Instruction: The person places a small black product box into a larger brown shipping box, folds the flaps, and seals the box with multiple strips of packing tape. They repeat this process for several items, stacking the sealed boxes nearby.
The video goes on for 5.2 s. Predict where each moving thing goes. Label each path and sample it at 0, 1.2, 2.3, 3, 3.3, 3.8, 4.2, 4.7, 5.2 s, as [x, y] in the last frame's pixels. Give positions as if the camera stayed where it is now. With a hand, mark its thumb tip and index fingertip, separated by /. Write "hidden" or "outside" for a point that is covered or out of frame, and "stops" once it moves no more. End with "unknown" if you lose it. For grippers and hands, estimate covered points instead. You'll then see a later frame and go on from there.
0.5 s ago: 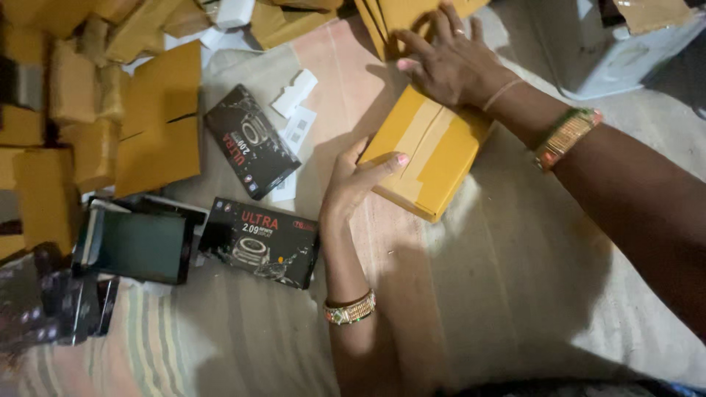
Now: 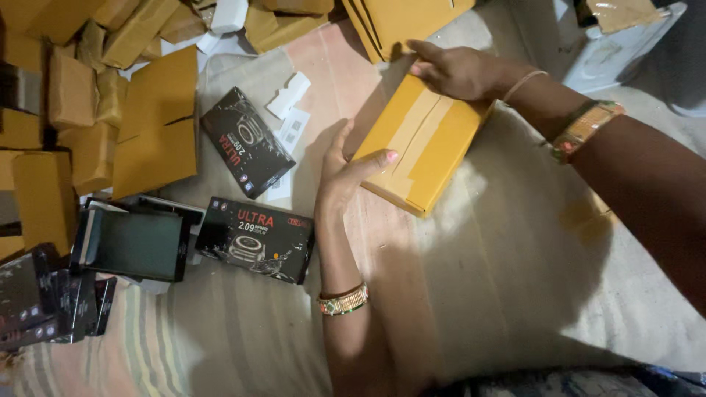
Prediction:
taped yellow-brown shipping box: [420, 141] [412, 138] [404, 133] [425, 147] [422, 151] [420, 158] [423, 164] [423, 153] [413, 152]
strip of brown packing tape: [624, 13] hidden hidden hidden hidden hidden hidden hidden [589, 5]
left hand: [389, 156]/[354, 125] [448, 111]/[380, 70] [355, 143]/[308, 153] [371, 208]/[382, 172] [437, 208]/[381, 147] [446, 108]/[363, 71] [408, 122]/[364, 90] [414, 101]/[371, 74] [553, 61]/outside
right hand: [416, 74]/[411, 45] [454, 93]/[449, 67] [447, 83]/[446, 66] [495, 31]/[468, 58] [397, 123]/[390, 80] [387, 95]/[372, 62] [416, 95]/[424, 46] [437, 97]/[448, 47] outside/[611, 6]

